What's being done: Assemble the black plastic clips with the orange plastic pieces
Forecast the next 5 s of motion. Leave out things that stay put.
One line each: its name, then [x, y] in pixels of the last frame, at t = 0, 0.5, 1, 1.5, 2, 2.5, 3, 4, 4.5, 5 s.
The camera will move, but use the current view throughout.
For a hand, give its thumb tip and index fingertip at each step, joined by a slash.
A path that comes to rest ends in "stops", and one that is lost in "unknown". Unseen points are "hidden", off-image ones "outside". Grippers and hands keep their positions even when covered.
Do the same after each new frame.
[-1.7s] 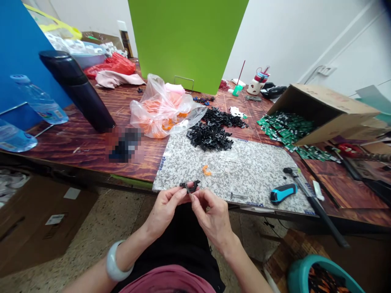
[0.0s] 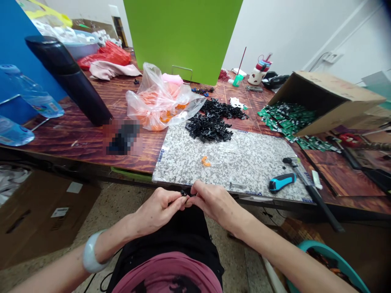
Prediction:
black plastic clip: [185, 194] [187, 198] [185, 196] [188, 181] [188, 187] [189, 185] [181, 181] [188, 182] stops
orange plastic piece: [205, 162] [205, 162] [205, 162] [205, 162] [205, 162] [205, 162] [206, 159] [192, 186] stops
left hand: [186, 199]/[187, 213] [185, 194]/[189, 200] [184, 195]/[188, 200] [186, 189]/[189, 183] [187, 191]/[192, 201] [186, 189]/[188, 202] [174, 174]/[180, 187] [186, 182]/[189, 193] [190, 190]/[192, 199] [189, 191]/[191, 201]
right hand: [190, 197]/[193, 198] [190, 204]/[197, 200] [190, 200]/[189, 195] [189, 191]/[189, 191] [197, 188]/[193, 188] [195, 188]/[192, 192] [208, 162]/[209, 164] [202, 186]/[197, 185] [200, 189]/[194, 185] [199, 191]/[193, 188]

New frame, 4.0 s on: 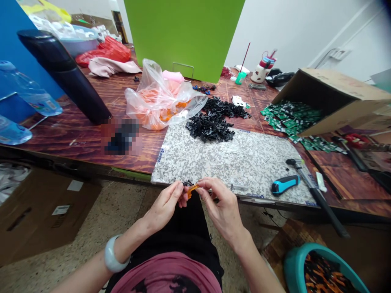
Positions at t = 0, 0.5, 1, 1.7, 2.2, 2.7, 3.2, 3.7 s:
black plastic clip: [188, 185] [189, 186] [189, 188] [189, 191] [189, 195] [192, 194] [236, 210] hidden
orange plastic piece: [192, 190] [191, 188] [190, 190] [190, 195] [190, 197] [193, 197] [234, 210] hidden
left hand: [186, 184]/[189, 196] [190, 193]/[192, 202] [189, 194]/[191, 204] [187, 198]/[189, 207] [188, 201]/[188, 214] [189, 201]/[194, 208] [189, 208]/[195, 199] [188, 209]/[193, 206]
right hand: [202, 190]/[196, 188] [200, 192]/[194, 189] [199, 194]/[193, 191] [195, 197]/[192, 190] [195, 198]/[189, 196] [198, 201]/[192, 197] [242, 215]/[238, 212] [325, 223]/[322, 217]

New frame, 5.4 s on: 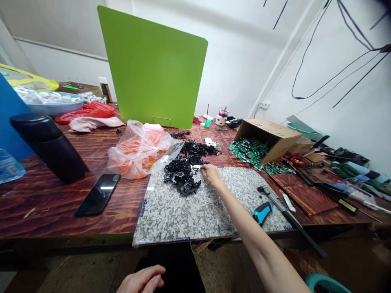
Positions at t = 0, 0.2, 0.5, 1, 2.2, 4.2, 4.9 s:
black plastic clip: hidden hidden [178, 265] [180, 262] [175, 235] [175, 254] [180, 259]
right hand: [200, 169]/[201, 167] [200, 181]/[197, 180] [184, 246]/[179, 244] [217, 184]/[213, 183] [181, 250]/[177, 249] [181, 259]/[183, 262] [184, 271]/[189, 254]

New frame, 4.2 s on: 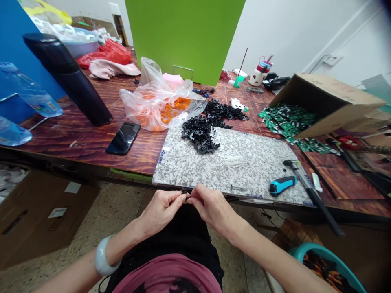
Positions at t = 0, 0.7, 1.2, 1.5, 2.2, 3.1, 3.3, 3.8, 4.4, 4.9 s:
black plastic clip: [186, 195] [190, 199] [187, 199] [194, 186] [192, 190] [182, 196] [179, 195] [177, 193] [179, 184] [180, 181]
right hand: [191, 199]/[193, 202] [193, 208]/[199, 198] [193, 204]/[192, 204] [196, 194]/[194, 196] [199, 192]/[195, 193] [211, 156]/[208, 156] [213, 145]/[210, 142] [207, 147]/[205, 148] [216, 137]/[215, 141] [213, 149]/[208, 148]

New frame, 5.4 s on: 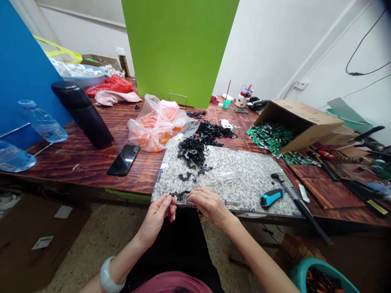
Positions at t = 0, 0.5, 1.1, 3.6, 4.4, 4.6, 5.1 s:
black plastic clip: [175, 195] [173, 195] [171, 196] hidden hidden [152, 180] [152, 165]
black plastic clip: [185, 194] [187, 197] [186, 195] hidden [202, 193] stops
handful of orange plastic pieces: hidden hidden hidden hidden hidden [161, 122] [167, 156]
right hand: [193, 202]/[186, 203] [188, 200]/[192, 197] [189, 196]/[188, 194] unknown

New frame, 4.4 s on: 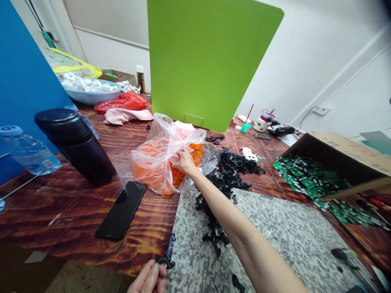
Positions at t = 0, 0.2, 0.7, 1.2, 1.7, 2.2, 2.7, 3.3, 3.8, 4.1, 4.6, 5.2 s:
black plastic clip: hidden [164, 263] [167, 245] [175, 239] [178, 246] [192, 231] [184, 245] [185, 247] outside outside outside outside
pile of black plastic clips: [221, 184] [221, 184] [221, 184] [221, 184] [228, 196] [244, 211] outside stops
handful of orange plastic pieces: hidden [182, 162] [211, 286] outside outside stops
right hand: [173, 165]/[173, 158] [177, 162]/[179, 159] [186, 254]/[188, 244] [179, 260]/[177, 234] [195, 206]/[193, 195] [224, 222]/[219, 210] [222, 244]/[216, 236] [208, 228]/[204, 231] outside outside outside outside

